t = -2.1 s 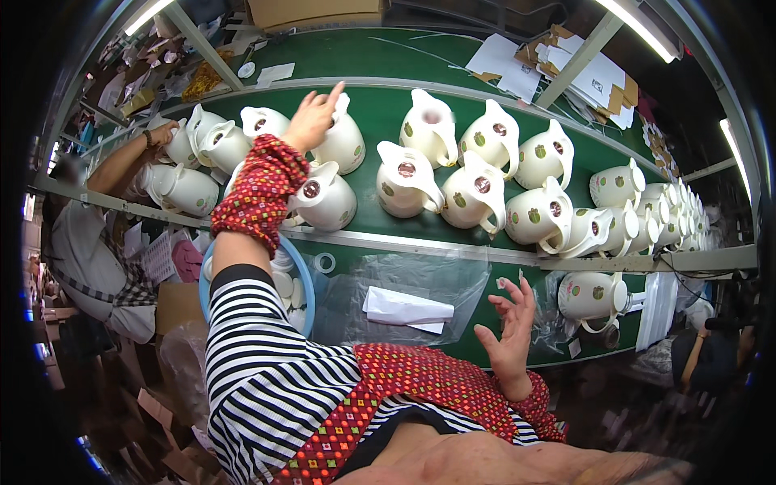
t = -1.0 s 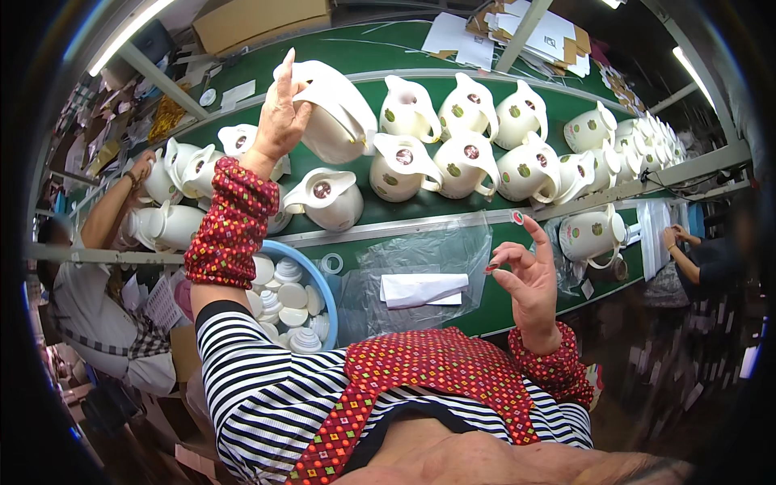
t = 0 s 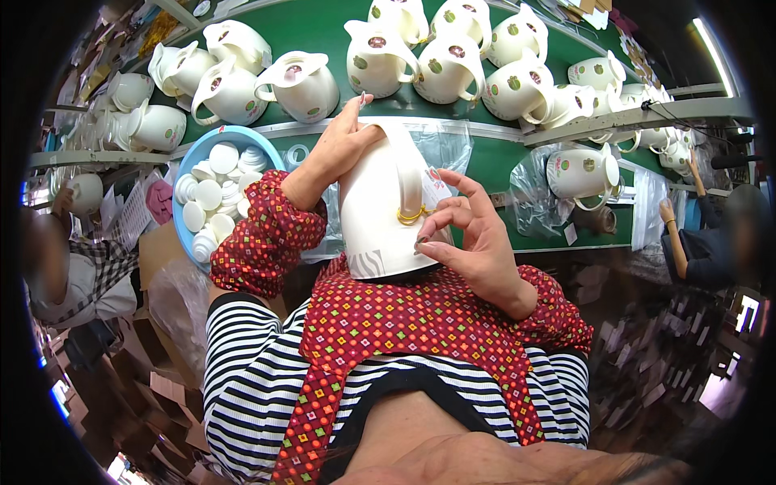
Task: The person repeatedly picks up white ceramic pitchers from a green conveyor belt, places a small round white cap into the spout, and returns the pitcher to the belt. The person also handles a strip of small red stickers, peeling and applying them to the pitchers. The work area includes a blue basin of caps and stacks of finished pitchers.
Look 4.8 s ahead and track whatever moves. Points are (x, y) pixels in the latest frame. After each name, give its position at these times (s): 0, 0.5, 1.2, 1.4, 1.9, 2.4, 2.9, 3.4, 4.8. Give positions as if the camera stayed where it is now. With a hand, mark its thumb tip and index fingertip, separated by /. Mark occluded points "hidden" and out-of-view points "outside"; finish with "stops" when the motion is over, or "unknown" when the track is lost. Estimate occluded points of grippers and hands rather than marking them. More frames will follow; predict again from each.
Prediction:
white ceramic pitcher: (386, 200) (387, 201) outside (330, 23) stops
white ceramic pitcher: (303, 87) (303, 87) (303, 87) (303, 87) (303, 87) (331, 102) (368, 205) (376, 205) (312, 89)
left hand: (378, 130)/(371, 101) (370, 127)/(365, 95) outside (331, 21)/outside (293, 79)/(316, 30) (309, 79)/(310, 36) (355, 167)/(352, 176) (367, 167)/(364, 182) (299, 73)/(272, 39)
right hand: (422, 251)/(437, 175) (406, 232)/(455, 147) (463, 194)/(510, 142) (463, 192)/(507, 146) (437, 188)/(472, 136) (454, 179)/(448, 153) (419, 266)/(405, 250) (415, 242)/(407, 217) (401, 230)/(423, 175)

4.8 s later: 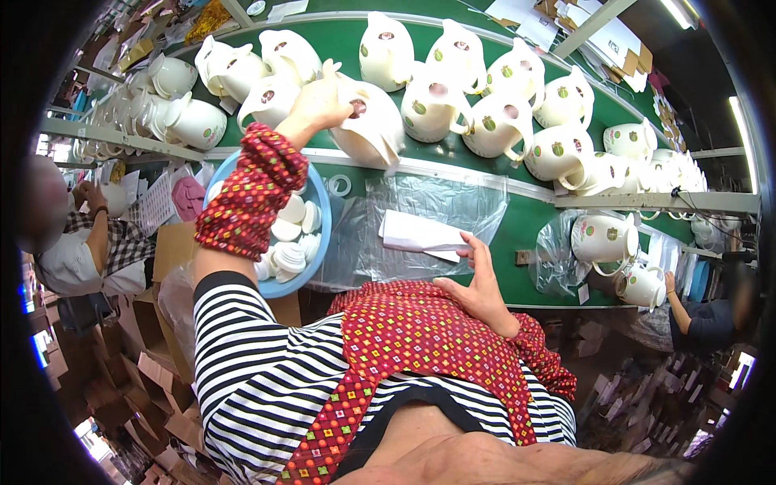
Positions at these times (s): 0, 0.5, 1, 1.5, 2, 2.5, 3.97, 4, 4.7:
white ceramic pitcher: (366, 121) (364, 93) stops
white ceramic pitcher: (273, 103) (273, 103) (273, 103) (273, 103) (301, 108) (326, 136) (382, 242) (382, 240) (328, 56)
left hand: (358, 105)/(336, 62) (374, 108)/(369, 70) (362, 203)/(390, 175) (248, 107)/(270, 90) (302, 111)/(317, 98) (314, 87)/(316, 97) (385, 188)/(379, 206) (384, 188)/(378, 206) (297, 5)/(310, 11)
right hand: (437, 283)/(465, 234) (445, 215)/(453, 178) (375, 173)/(373, 163) (396, 204)/(397, 193) (406, 214)/(410, 205) (391, 256)/(395, 246) (389, 262)/(415, 217) (388, 269)/(413, 214) (397, 170)/(440, 103)

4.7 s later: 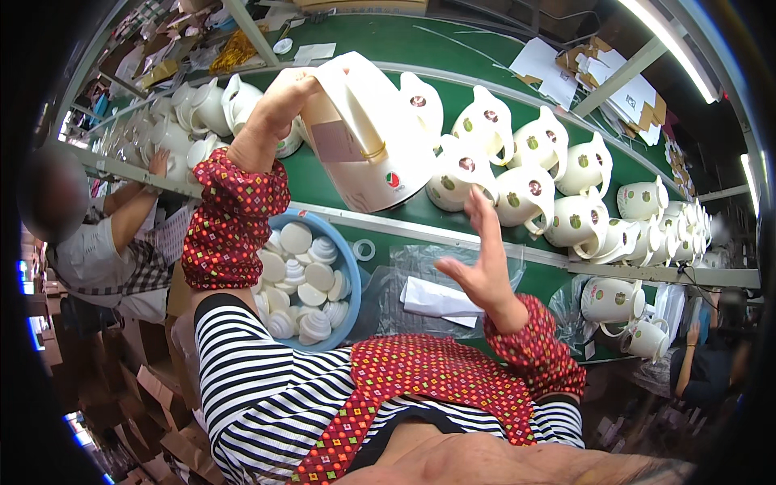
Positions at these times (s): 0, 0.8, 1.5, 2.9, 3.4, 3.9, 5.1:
white ceramic pitcher: (364, 133) (348, 46) (370, 97) stops
folded strip of red stickers: (441, 301) (441, 301) (438, 300) (432, 329) (360, 310) (353, 308) (380, 298)
left hand: (332, 72)/(344, 77) (352, 44)/(352, 30) (385, 167)/(382, 137) (384, 337)/(386, 306) (308, 293)/(301, 291) (303, 292)/(297, 292) (337, 290)/(329, 292)
right hand: (429, 264)/(473, 194) (489, 255)/(486, 247) (456, 311)/(464, 276) (479, 354)/(482, 332) (410, 325)/(413, 313) (408, 328)/(401, 325) (409, 308)/(424, 266)

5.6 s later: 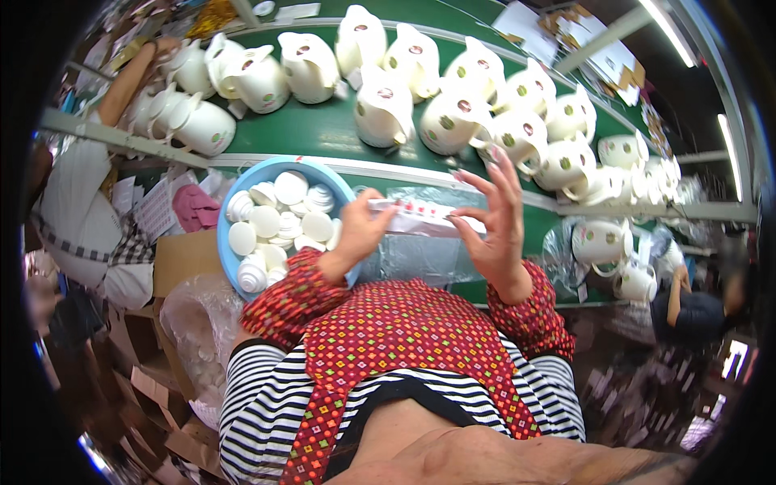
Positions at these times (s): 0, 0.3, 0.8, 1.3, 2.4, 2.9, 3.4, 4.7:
white ceramic pitcher: (309, 67) (309, 67) (312, 69) (350, 163) (379, 257) (320, 124) (330, 89) (325, 93)
white ceramic pitcher: (259, 80) (259, 80) (259, 80) (259, 80) (259, 80) (259, 80) (259, 80) (260, 105)
folded strip of red stickers: (418, 217) (408, 237) stops
left hand: (397, 209)/(387, 208) (399, 178)/(390, 155) (319, 66)/(311, 54) (341, 101)/(337, 120) (377, 192)/(379, 205) (320, 113)/(307, 107) (323, 96)/(321, 67) (244, 82)/(235, 84)
right hand: (454, 217)/(485, 166) (473, 217)/(508, 167) (475, 217)/(508, 163) (407, 232)/(453, 147) (384, 283)/(399, 241) (411, 279)/(468, 206) (417, 241)/(458, 171) (439, 224)/(486, 163)

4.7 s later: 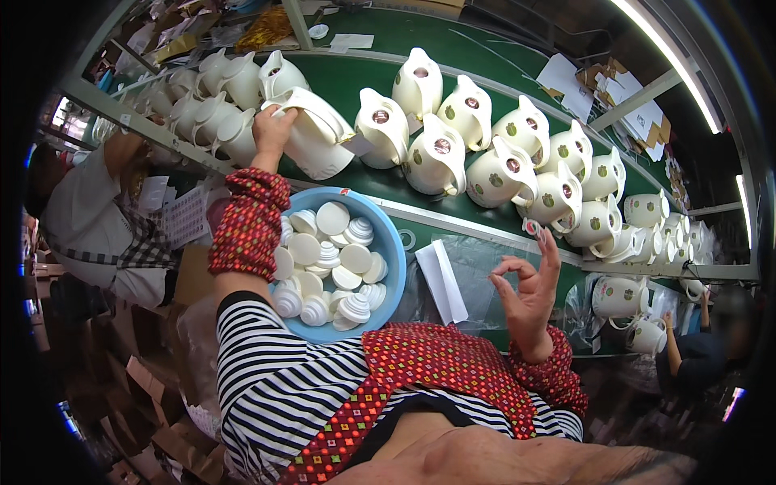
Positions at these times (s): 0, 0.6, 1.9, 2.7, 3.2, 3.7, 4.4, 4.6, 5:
white ceramic pitcher: (312, 133) (406, 293) (406, 294) (309, 76) (343, 92) stops
white ceramic pitcher: (281, 76) (281, 76) (281, 76) (281, 76) (281, 76) (281, 103) (367, 195) (402, 277) (414, 297)
left hand: (298, 108)/(288, 107) (418, 237)/(414, 247) (413, 236)/(411, 247) (320, 79)/(313, 67) (293, 83)/(299, 58) (293, 101)/(282, 88) (330, 137)/(337, 153) (400, 209)/(399, 227) (420, 234)/(418, 248)
right hand: (491, 282)/(541, 230) (448, 344)/(468, 265) (415, 321)/(460, 251) (450, 298)/(494, 226) (456, 270)/(491, 211) (452, 263)/(490, 211) (431, 304)/(433, 225) (435, 330)/(435, 267) (441, 347)/(461, 275)

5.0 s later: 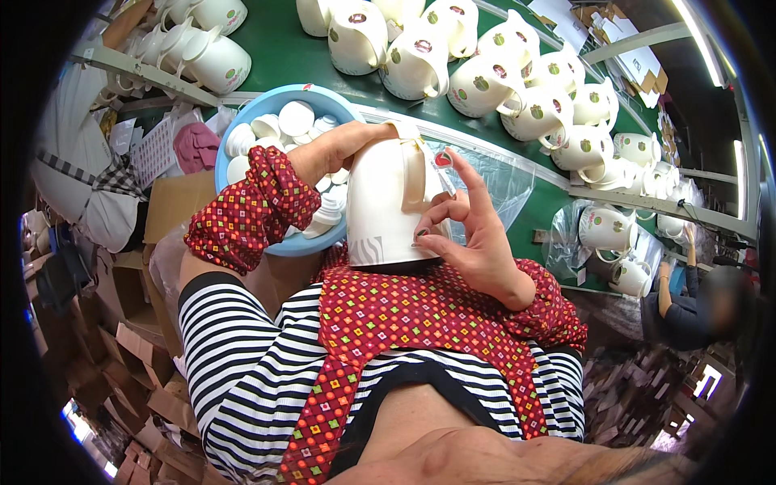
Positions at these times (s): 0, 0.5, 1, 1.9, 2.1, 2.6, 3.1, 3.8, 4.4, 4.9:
white ceramic pitcher: (393, 198) (390, 202) (305, 75) (290, 43) stops
white ceramic pitcher with cap: (218, 61) (218, 61) (218, 61) (218, 61) (221, 55) (213, 49) (322, 151) (325, 163) (210, 31) (216, 23)
left hand: (398, 126)/(396, 146) (394, 131)/(395, 150) (286, 47)/(286, 49) (200, 68)/(180, 60) (211, 57)/(202, 46) (200, 31)/(203, 14) (325, 78)/(337, 72) (332, 80)/(347, 76) (202, 43)/(207, 29) (196, 22)/(190, 25)
right hand: (424, 240)/(445, 154) (407, 240)/(446, 155) (448, 230)/(488, 159) (432, 176)/(437, 165) (436, 177)/(442, 166) (379, 175)/(381, 161) (366, 189)/(370, 186) (357, 209)/(366, 179) (363, 195)/(381, 116) (345, 179)/(336, 137)

